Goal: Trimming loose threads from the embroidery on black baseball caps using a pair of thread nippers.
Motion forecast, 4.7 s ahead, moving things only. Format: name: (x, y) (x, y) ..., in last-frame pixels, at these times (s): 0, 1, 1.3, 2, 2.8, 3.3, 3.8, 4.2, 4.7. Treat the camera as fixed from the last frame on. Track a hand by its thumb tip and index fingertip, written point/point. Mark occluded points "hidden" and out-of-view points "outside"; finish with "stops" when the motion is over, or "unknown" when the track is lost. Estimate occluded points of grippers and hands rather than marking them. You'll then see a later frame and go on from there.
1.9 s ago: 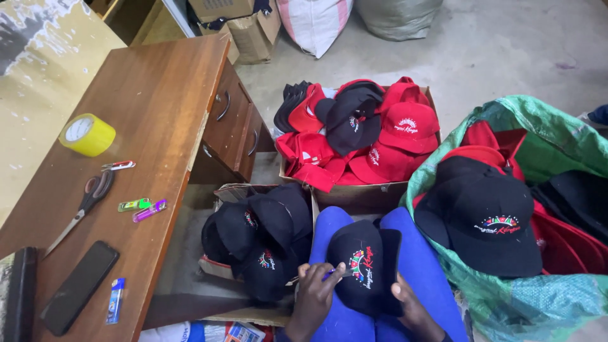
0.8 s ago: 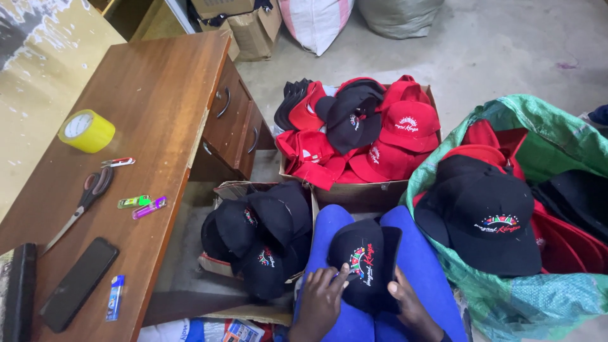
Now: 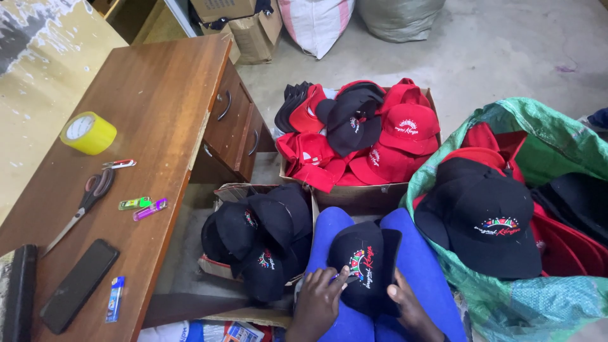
purple thread nippers: (340, 280) (341, 285) (335, 280) (336, 278) (339, 279) (335, 279) (336, 278) (324, 272) (324, 271)
left hand: (338, 288)/(346, 270) (345, 289)/(351, 274) (345, 286)/(346, 267) (339, 285)/(341, 269) (339, 286)/(342, 269) (345, 286)/(349, 267) (340, 285)/(345, 269) (333, 278)/(338, 260) (331, 280)/(342, 263)
right hand: (388, 288)/(380, 259) (404, 289)/(375, 279) (388, 283)/(374, 262) (384, 288)/(376, 260) (384, 291)/(374, 263) (387, 291)/(375, 261) (386, 298)/(379, 262) (391, 299)/(375, 268) (391, 301)/(377, 268)

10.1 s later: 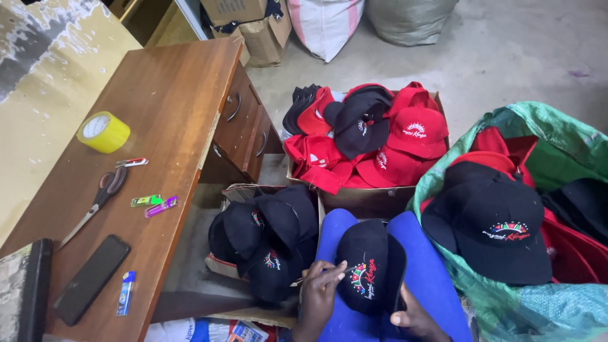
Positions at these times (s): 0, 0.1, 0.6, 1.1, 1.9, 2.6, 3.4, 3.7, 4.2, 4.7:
right hand: (394, 319)/(387, 262) (395, 315)/(389, 264) (401, 294)/(392, 261) (395, 296)/(392, 261) (397, 294)/(390, 260) (398, 292)/(391, 260) (398, 295)/(390, 261) (398, 296)/(393, 262) (395, 297)/(390, 260) (391, 307)/(389, 263)

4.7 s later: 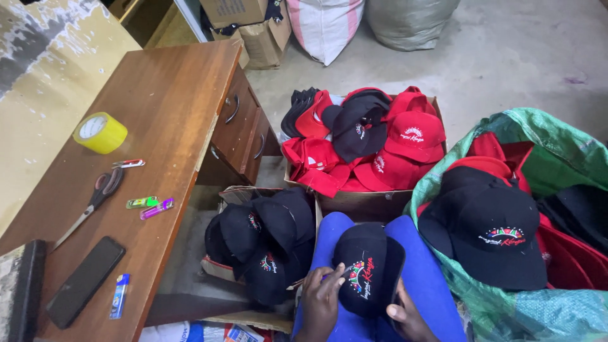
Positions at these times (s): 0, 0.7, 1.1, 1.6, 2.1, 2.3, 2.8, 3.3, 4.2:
right hand: (389, 310)/(387, 265) (393, 306)/(391, 265) (390, 309)/(390, 265) (395, 305)/(389, 269) (394, 306)/(390, 266) (396, 304)/(391, 266) (397, 299)/(389, 262) (393, 304)/(384, 262) (390, 314)/(388, 264)

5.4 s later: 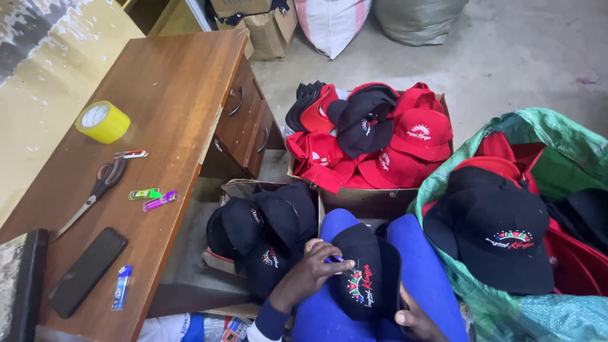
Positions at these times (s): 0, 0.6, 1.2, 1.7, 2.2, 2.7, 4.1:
black embroidered baseball cap: (365, 273) (366, 273) (367, 269) (367, 270) (367, 272) (366, 271) (376, 265)
purple thread nippers: (335, 258) (333, 259) (331, 262) (332, 260) (330, 257) (334, 260) (343, 274)
left hand: (338, 272)/(353, 266) (342, 271)/(353, 263) (338, 274)/(348, 261) (337, 275)/(349, 264) (339, 271)/(349, 263) (338, 269)/(351, 263) (355, 277)/(357, 263)
right hand: (399, 314)/(385, 261) (397, 317)/(383, 266) (400, 310)/(387, 262) (399, 312)/(387, 264) (400, 312)/(389, 265) (399, 306)/(389, 265) (398, 315)/(399, 264)

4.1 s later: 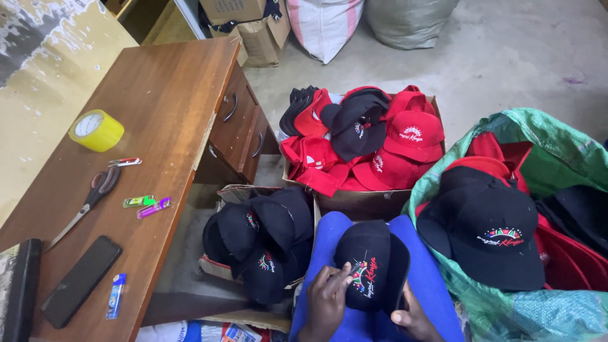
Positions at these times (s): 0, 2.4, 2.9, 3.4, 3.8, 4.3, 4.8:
left hand: (349, 279)/(351, 265) (354, 282)/(364, 268) (350, 285)/(348, 258) (347, 285)/(352, 267) (347, 284)/(354, 268) stops

